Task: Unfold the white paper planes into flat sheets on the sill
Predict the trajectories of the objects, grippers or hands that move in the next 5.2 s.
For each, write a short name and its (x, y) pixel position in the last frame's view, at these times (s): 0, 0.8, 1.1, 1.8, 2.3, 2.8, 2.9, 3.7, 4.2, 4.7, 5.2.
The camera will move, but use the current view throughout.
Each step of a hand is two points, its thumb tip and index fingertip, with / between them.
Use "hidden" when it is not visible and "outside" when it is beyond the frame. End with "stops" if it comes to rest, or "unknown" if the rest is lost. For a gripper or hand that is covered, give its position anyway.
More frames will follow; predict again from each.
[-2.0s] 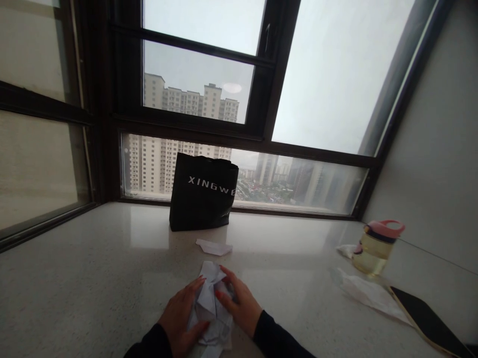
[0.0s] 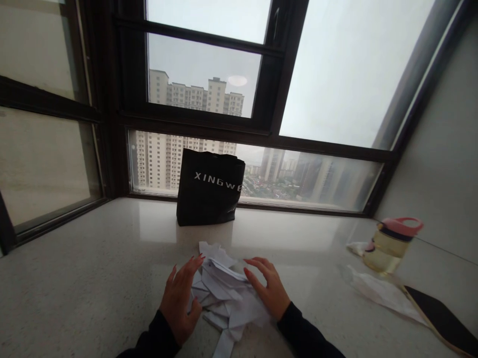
pile of white paper planes: (226, 292) (220, 265) hidden (220, 304) (219, 311) (200, 319) (200, 320) (214, 297) (210, 292) (181, 290) (156, 278)
left hand: (193, 301)/(202, 265) (192, 300)/(203, 262) (166, 270)/(173, 250) (211, 312)/(218, 279) (209, 296)/(217, 270) (212, 257)/(219, 247) (218, 255)/(220, 248) (189, 348)/(205, 293) (220, 292)/(226, 265) (220, 300)/(218, 276) (195, 289)/(192, 257)
right hand: (245, 276)/(243, 263) (246, 270)/(229, 252) (233, 300)/(223, 293) (219, 268)/(229, 247) (233, 235)/(235, 233) (220, 289)/(225, 261) (220, 319)/(222, 272) (231, 325)/(232, 277) (242, 289)/(233, 269) (239, 289)/(239, 269) (234, 297)/(237, 271)

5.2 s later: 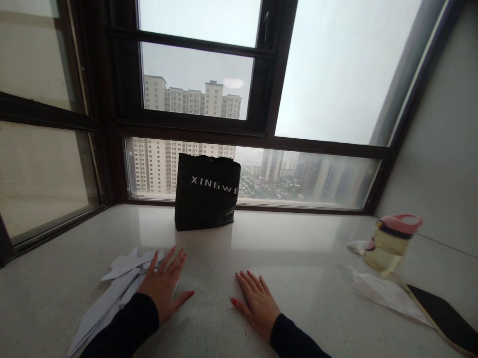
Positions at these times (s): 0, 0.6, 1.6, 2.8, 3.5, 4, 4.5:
left hand: (193, 295)/(189, 262) (224, 322)/(220, 291) (223, 321)/(221, 291) unknown
right hand: (233, 302)/(235, 275) (228, 317)/(223, 284) stops

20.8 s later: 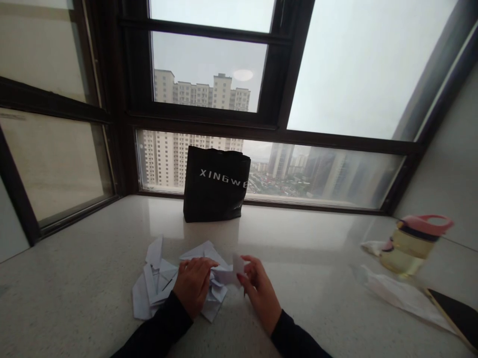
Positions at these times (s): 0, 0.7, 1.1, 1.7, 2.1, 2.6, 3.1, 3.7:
small folded white paper plane: (233, 271) (240, 269) (241, 270) (237, 271) (242, 265) (239, 270) (235, 276) (247, 267)
left hand: (208, 275)/(219, 270) (221, 284)/(224, 271) (202, 262)/(207, 260) (209, 271)/(210, 264) (201, 253)/(203, 252) (227, 279)/(215, 254) (231, 290)/(233, 280) (216, 285)/(222, 266)
right hand: (240, 277)/(242, 263) (242, 272)/(243, 271) (242, 271)/(243, 274) (239, 273)/(241, 273) (242, 272)/(246, 259) (240, 278)/(244, 266) (237, 285)/(237, 271) (247, 274)/(251, 278)

